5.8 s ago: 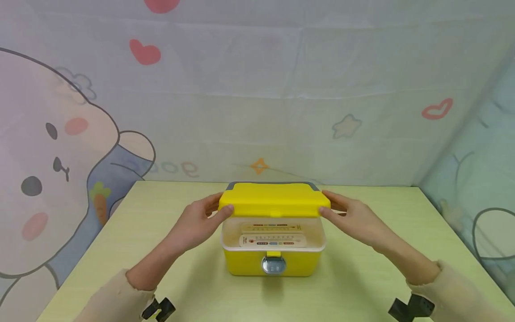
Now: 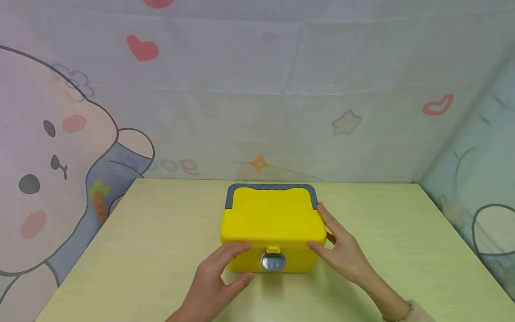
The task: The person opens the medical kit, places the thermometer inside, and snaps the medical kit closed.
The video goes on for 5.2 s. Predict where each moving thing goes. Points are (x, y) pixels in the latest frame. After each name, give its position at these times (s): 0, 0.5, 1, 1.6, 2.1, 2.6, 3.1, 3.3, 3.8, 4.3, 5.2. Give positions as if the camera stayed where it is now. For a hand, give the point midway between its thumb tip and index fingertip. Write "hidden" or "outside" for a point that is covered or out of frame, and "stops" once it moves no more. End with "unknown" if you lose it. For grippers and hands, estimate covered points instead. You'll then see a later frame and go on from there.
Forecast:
left hand: (252, 254) (257, 258) (261, 258) (263, 256) (264, 254) (263, 252) stops

